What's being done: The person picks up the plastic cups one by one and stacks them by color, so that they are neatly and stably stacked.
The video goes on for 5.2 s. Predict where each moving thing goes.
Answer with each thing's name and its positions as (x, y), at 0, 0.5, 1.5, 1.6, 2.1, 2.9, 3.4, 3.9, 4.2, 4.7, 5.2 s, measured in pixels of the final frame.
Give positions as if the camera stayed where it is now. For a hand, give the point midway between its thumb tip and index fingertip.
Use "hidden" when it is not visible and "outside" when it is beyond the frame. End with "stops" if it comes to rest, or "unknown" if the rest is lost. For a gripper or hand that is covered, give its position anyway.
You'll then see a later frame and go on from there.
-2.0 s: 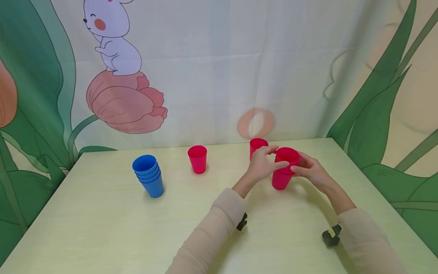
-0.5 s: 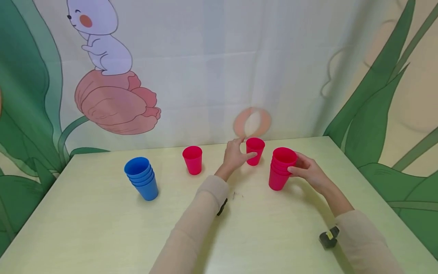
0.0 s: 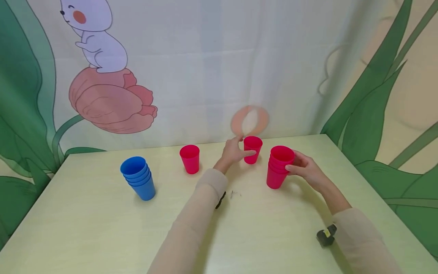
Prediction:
red plastic cup: (252, 150) (252, 150) (252, 151) (253, 151) (250, 152) (248, 148) (251, 143) (260, 141) (266, 138) (278, 136) (284, 139)
left hand: (248, 144) (251, 143) (252, 144) (252, 143) (249, 144) (245, 140) (248, 135) (257, 132) (263, 130) (273, 130) (279, 132)

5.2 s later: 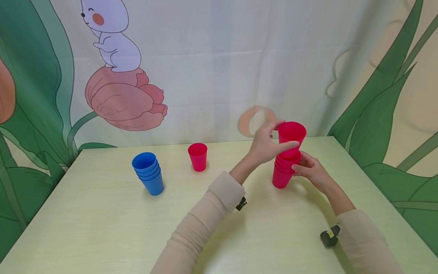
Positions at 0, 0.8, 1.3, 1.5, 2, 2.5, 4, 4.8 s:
red plastic cup: (291, 139) (292, 150) (289, 155) stops
left hand: (286, 132) (286, 141) (283, 147) (283, 148) (278, 148) (267, 152) (211, 149) (199, 144)

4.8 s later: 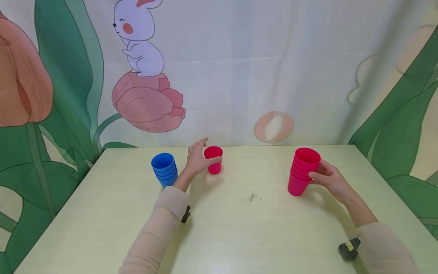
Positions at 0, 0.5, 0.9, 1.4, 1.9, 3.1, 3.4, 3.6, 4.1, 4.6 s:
red plastic cup: (214, 160) (214, 159) (213, 160) (216, 158) (223, 152) (247, 145) (256, 144) (261, 143) (273, 139) (282, 135)
left hand: (215, 147) (214, 151) (214, 153) (217, 151) (223, 147) (245, 140) (254, 139) (259, 138) (268, 135) (278, 129)

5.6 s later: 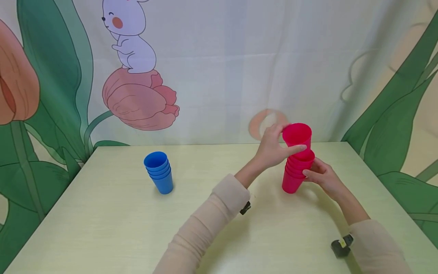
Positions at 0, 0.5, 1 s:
red plastic cup: (298, 139) (302, 154) (302, 154)
left hand: (294, 137) (292, 140) (279, 145)

